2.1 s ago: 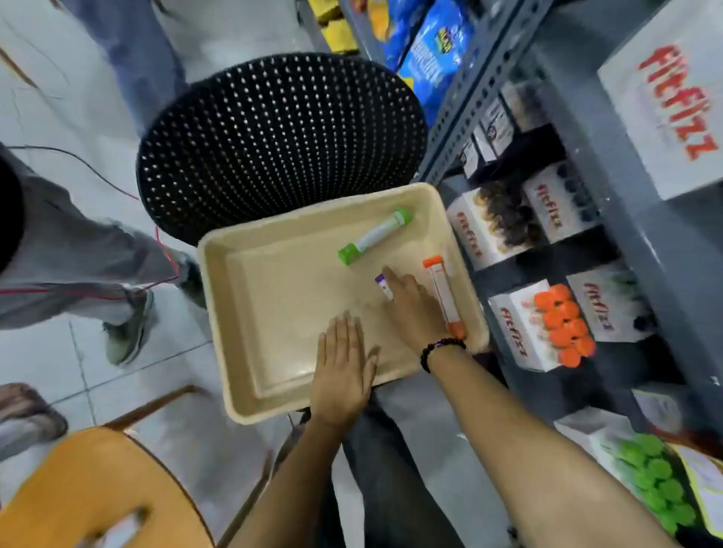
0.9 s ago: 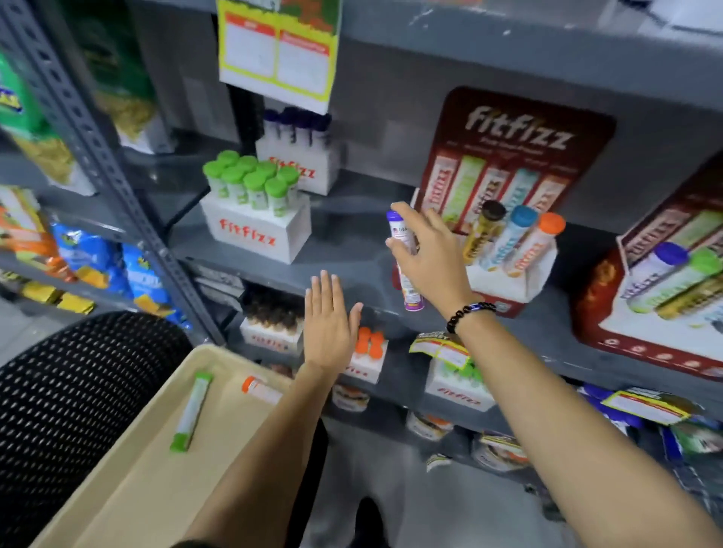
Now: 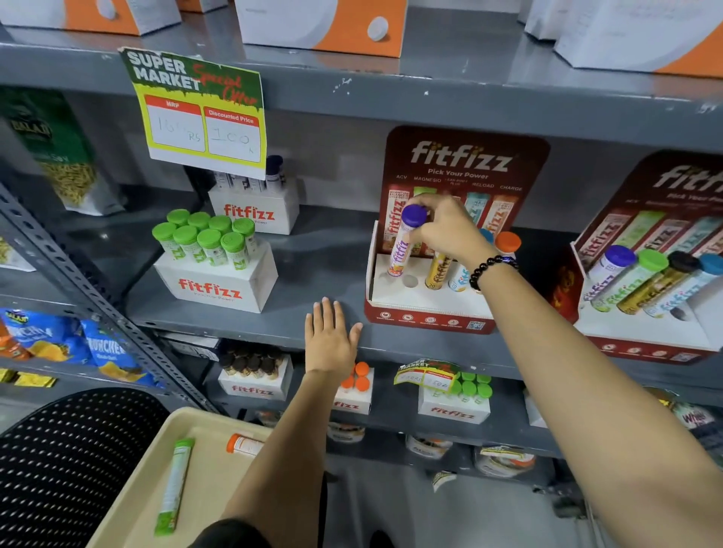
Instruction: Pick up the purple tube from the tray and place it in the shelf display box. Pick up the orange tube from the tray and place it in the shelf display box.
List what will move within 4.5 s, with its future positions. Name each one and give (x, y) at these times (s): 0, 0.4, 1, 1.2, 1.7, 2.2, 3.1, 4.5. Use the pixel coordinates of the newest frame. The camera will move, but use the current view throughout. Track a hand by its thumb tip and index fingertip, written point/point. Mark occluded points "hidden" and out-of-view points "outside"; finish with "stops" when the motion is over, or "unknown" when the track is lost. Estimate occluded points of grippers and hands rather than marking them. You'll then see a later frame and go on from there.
purple-capped tube: (404, 241) (394, 244) (390, 253) stops
orange-capped tube: (249, 447) (249, 447) (249, 447) (249, 447) (249, 447) (254, 440) (265, 426) outside
left hand: (357, 321)/(335, 298) (358, 322)/(335, 298) (358, 322)/(335, 298) (352, 322)/(329, 299) (268, 468)/(247, 466) (268, 507)/(239, 517) (278, 494)/(247, 496) (569, 357)/(533, 324)
right hand: (405, 240)/(400, 216) (404, 237)/(390, 216) (399, 248)/(391, 220) (398, 243)/(385, 198) (252, 388)/(226, 370) (233, 451)/(217, 444) (266, 413)/(258, 404) outside

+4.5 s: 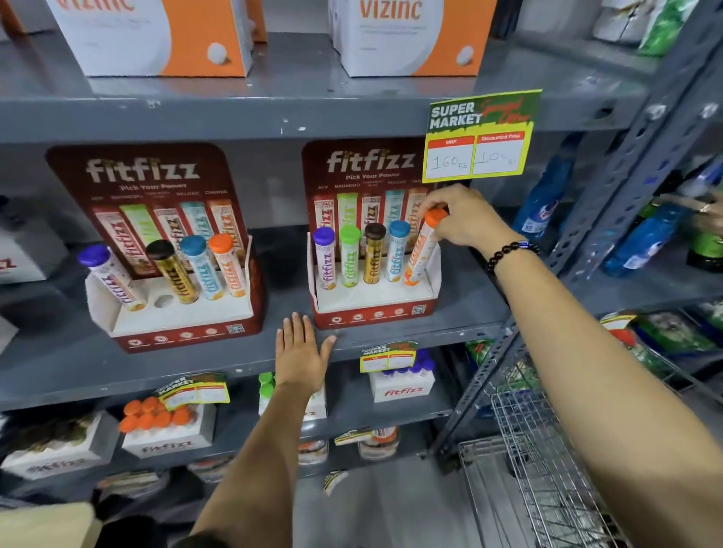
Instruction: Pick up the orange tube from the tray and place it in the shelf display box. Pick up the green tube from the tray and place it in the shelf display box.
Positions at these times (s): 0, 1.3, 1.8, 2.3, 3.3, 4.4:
orange-capped tube: (423, 246) (419, 249) (408, 258) stops
left hand: (329, 335)/(302, 313) (330, 335)/(304, 313) (320, 340)/(298, 318) (80, 487)/(63, 478) outside (42, 520)/outside
right hand: (437, 228)/(416, 217) (425, 240)/(411, 220) (396, 220)/(390, 189) (74, 382)/(51, 358) outside outside

